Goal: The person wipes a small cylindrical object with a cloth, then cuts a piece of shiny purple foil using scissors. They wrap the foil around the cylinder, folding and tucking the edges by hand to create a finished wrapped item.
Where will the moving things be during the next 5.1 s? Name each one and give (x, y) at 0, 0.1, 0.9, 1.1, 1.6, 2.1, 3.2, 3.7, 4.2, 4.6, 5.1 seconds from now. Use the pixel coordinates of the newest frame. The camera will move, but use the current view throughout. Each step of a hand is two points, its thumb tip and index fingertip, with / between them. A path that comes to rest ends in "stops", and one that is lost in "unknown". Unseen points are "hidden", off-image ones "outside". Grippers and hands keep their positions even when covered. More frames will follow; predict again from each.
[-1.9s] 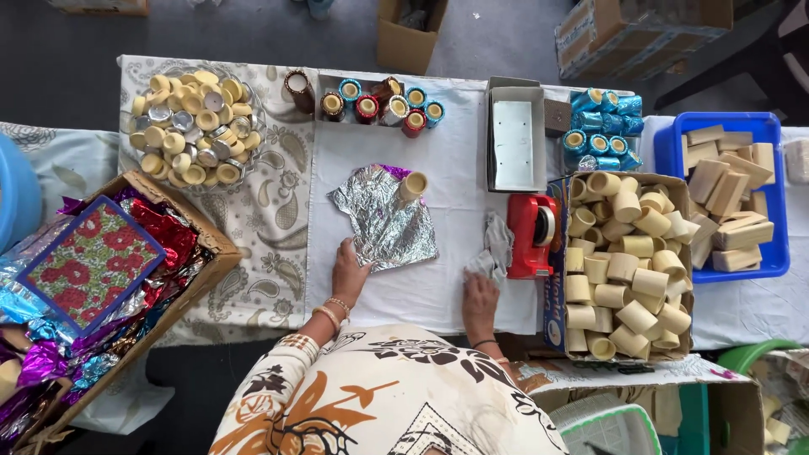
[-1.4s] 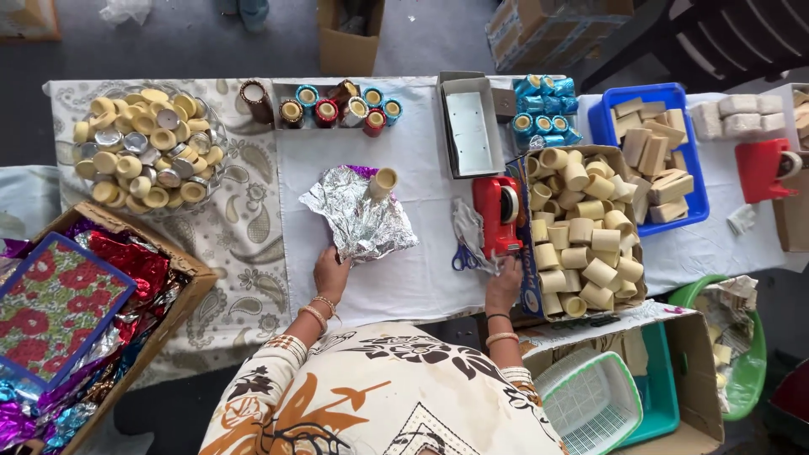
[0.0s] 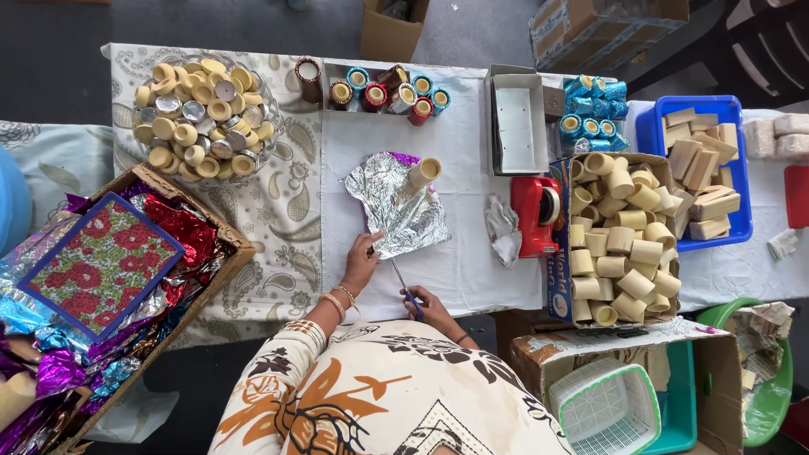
purple and silver foil sheet: (398, 206) (396, 205) (396, 205) (397, 205) (394, 201) (392, 197) (391, 194) (397, 192) (391, 187) (390, 183) (387, 178)
blue-handled scissors: (407, 291) (405, 287) (399, 278) (399, 277) (397, 270) (394, 261) (388, 238) (387, 230) (389, 227) (388, 217) (381, 201)
right hand: (404, 304)/(400, 292) (403, 299)/(399, 290) (392, 282)/(387, 278) (392, 282)/(387, 277) (390, 273)/(384, 270) (388, 267)/(384, 264) (384, 246)/(380, 242) (383, 239)/(380, 236) (381, 229)/(384, 232) (380, 221)/(382, 224) (376, 208)/(378, 212)

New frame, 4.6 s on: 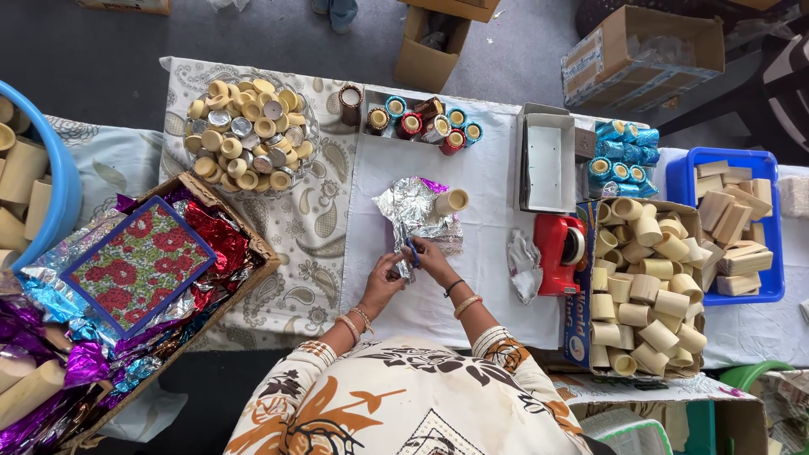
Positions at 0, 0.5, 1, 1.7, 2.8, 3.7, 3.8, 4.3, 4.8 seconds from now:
purple and silver foil sheet: (420, 215) (418, 211) (420, 206) (436, 207) stops
blue-handled scissors: (411, 244) (406, 228) (407, 220) (404, 215) (488, 300) stops
foil offcut strip: hidden hidden (396, 246) (397, 268) (381, 282) hidden hidden hidden hidden
left hand: (405, 279)/(405, 254) (405, 280)/(409, 256) (406, 283)/(408, 260) (400, 291)/(402, 269) (376, 285)/(382, 274) (153, 378)/(150, 376) (140, 391)/(137, 383) (116, 397)/(119, 385) (118, 392)/(108, 406)
right hand: (402, 247)/(404, 250) (400, 234)/(401, 237) (398, 225)/(399, 226) (394, 223)/(397, 229) (387, 277)/(381, 264) (410, 264)/(407, 262) (427, 260)/(423, 258) (489, 262)/(487, 258) (484, 243)/(482, 240)

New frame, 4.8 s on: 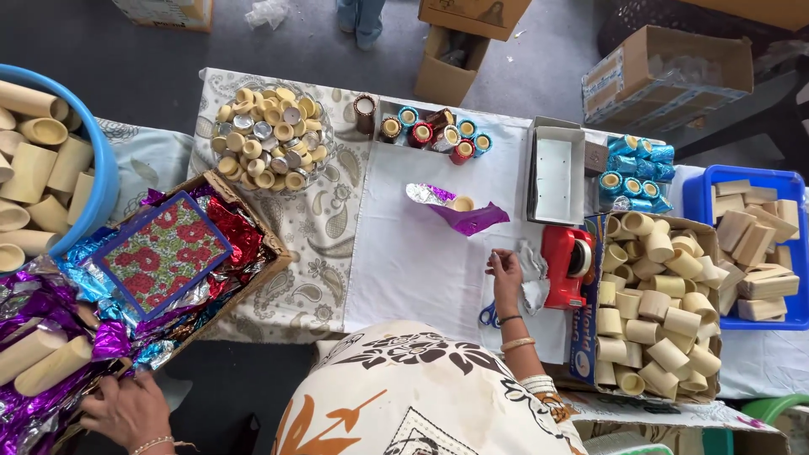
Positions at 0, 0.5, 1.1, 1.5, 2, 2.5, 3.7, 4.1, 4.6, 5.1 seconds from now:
purple and silver foil sheet: (459, 211) (464, 213) (446, 241) (448, 239) (443, 237) (439, 237) (438, 233) (439, 235) (439, 231) (436, 225)
small bamboo cylinder: (461, 203) (461, 203) (461, 203) (461, 203) (461, 203) (465, 208) (478, 202) (478, 205) stops
left hand: (140, 376)/(130, 389) (127, 392)/(124, 393) (125, 399)/(123, 407) (295, 315)/(292, 305) (417, 265)/(426, 239) (404, 270)/(415, 247) (405, 271)/(417, 248) (404, 273)/(418, 250) (401, 285)/(422, 256) (404, 253)/(403, 250)
right hand: (494, 254)/(494, 251) (490, 224)/(504, 200) (428, 297)/(435, 290) (472, 264)/(473, 255) (450, 281)/(449, 264) (444, 221)/(461, 199) (465, 227)/(469, 228) (469, 228)/(475, 223) (467, 271)/(456, 259) (463, 244)/(465, 250)

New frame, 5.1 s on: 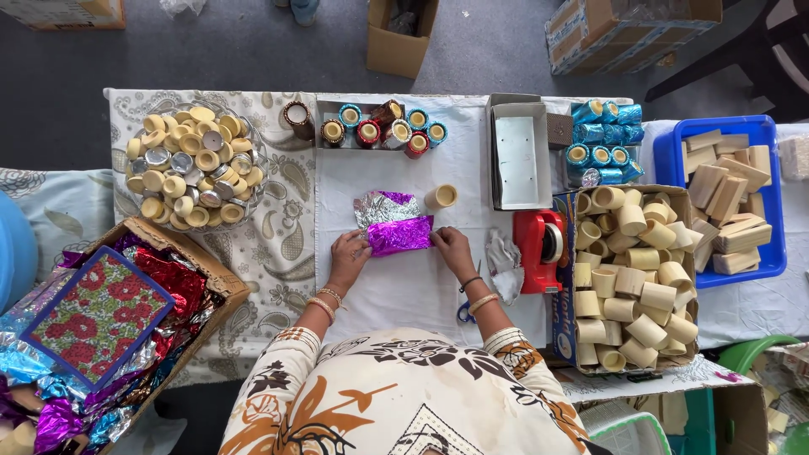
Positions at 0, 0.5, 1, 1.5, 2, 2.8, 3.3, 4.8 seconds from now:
purple and silver foil sheet: (396, 226) (392, 227) (392, 227) (392, 228) (392, 229) (391, 230) (392, 230) (402, 252)
left hand: (371, 250)/(369, 247) (369, 245)/(363, 242) (366, 241)/(360, 240) (366, 241)/(360, 240) (366, 242)/(360, 241) (366, 243)/(361, 243) (366, 243)/(361, 242) (363, 288)/(371, 285)
right hand: (431, 234)/(434, 238) (427, 228)/(428, 228) (425, 242)/(424, 230) (418, 246)/(417, 244) (432, 234)/(424, 238) (423, 243)/(419, 242) (423, 241)/(425, 248) (442, 274)/(427, 271)

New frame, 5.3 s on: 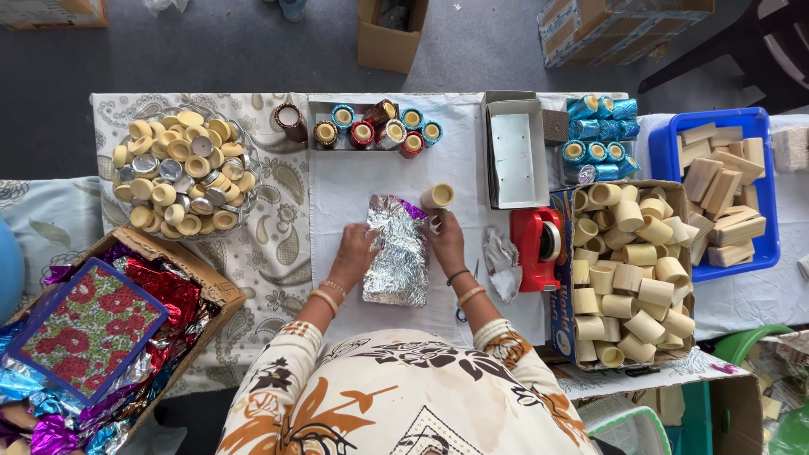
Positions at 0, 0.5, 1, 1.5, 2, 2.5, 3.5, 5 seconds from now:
left hand: (378, 254)/(382, 237) (370, 239)/(372, 223) (361, 248)/(381, 230) (360, 250)/(384, 233) (365, 248)/(371, 230) (364, 247)/(368, 222) (364, 254)/(369, 243) (362, 259)/(375, 240)
right hand: (422, 226)/(432, 211) (417, 223)/(421, 215) (415, 218)/(418, 210) (413, 215)/(412, 204) (411, 257)/(407, 247) (415, 256)/(412, 246) (384, 261)/(396, 228) (417, 246)/(417, 235)

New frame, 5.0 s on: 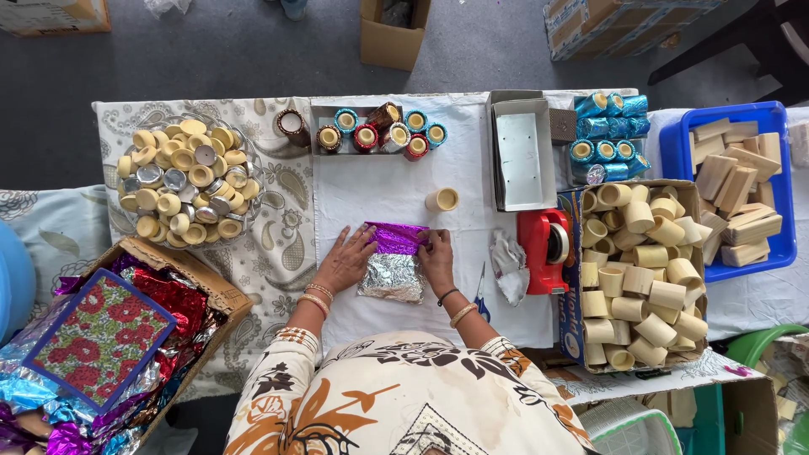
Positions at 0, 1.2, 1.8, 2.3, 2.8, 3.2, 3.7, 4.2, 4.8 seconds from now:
purple and silver foil sheet: (393, 262) (396, 262) (409, 236) (412, 230) (414, 228) (413, 227) (411, 224) stops
small bamboo cylinder: (442, 201) (442, 201) (437, 195) (394, 224) (398, 228) (398, 227) (397, 231) (398, 227) (398, 223)
left hand: (365, 260)/(377, 241) (392, 234)/(401, 235) (388, 243)/(389, 223) (391, 241)/(375, 212) (386, 243)/(374, 214) (385, 245)/(378, 228) (378, 247)/(382, 242) (385, 234)/(381, 226) (381, 232)/(373, 226)
right hand: (420, 246)/(420, 235) (421, 248)/(425, 231) (423, 208)/(441, 190) (398, 240)/(406, 213) (404, 243)/(409, 217) (407, 244)/(406, 213) (413, 247)/(402, 220) (405, 243)/(405, 218) (409, 236)/(403, 215)

